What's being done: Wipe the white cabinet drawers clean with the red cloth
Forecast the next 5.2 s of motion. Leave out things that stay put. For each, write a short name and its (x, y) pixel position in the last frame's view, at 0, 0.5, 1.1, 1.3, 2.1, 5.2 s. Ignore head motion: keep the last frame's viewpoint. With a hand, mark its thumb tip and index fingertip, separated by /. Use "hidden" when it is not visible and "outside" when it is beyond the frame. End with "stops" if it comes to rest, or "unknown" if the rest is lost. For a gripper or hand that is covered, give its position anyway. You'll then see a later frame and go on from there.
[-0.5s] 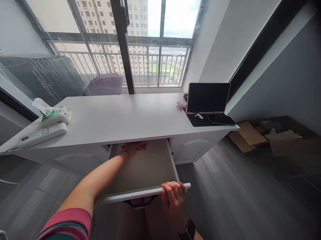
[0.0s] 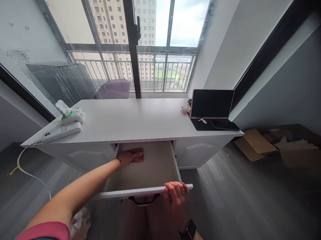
red cloth: (137, 155) (132, 157) (122, 162) (83, 180) (116, 192) hidden
white drawer with black handle: (142, 195) (143, 197) (143, 201) (142, 203) (141, 200) (144, 200)
right hand: (168, 188)/(165, 186) (169, 189)/(165, 186) (168, 192)/(164, 187) (168, 193)/(164, 187) (168, 192)/(163, 184) (183, 194)/(179, 179)

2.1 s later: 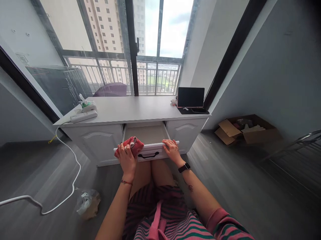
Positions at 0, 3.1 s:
right hand: (164, 144)/(161, 142) (173, 143)/(171, 138)

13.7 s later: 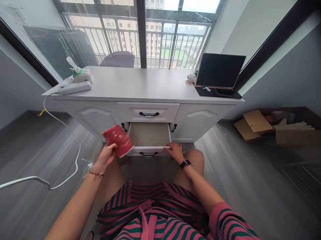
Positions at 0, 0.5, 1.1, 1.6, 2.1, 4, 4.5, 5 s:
red cloth: (118, 141) (127, 156) (163, 148) (166, 153) (133, 153) (123, 143) (134, 141) (144, 156)
white drawer with black handle: (148, 151) (148, 148) (148, 146) (150, 145) (149, 146) (148, 129) stops
left hand: (119, 146)/(117, 142) (129, 154)/(124, 152) (164, 146)/(159, 145) (167, 151)/(165, 150) (135, 149)/(132, 147) (119, 139)/(121, 139) (132, 137)/(132, 136) (144, 156)/(144, 149)
right hand: (165, 147)/(166, 146) (167, 143)/(167, 141) (174, 136)/(172, 142) (174, 137)/(172, 142) (171, 137)/(171, 144) (147, 134)/(147, 132) (145, 137)/(145, 134) (149, 157)/(147, 151)

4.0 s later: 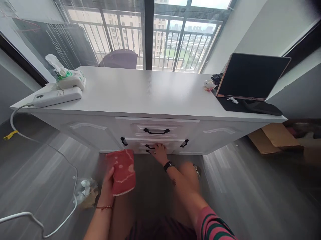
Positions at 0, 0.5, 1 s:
red cloth: (122, 171) (137, 169) (152, 198)
left hand: (117, 167)/(119, 164) (134, 164)/(134, 161) (152, 199)/(150, 184)
right hand: (152, 152)/(152, 148) (150, 158)/(150, 153) (160, 206)/(155, 189)

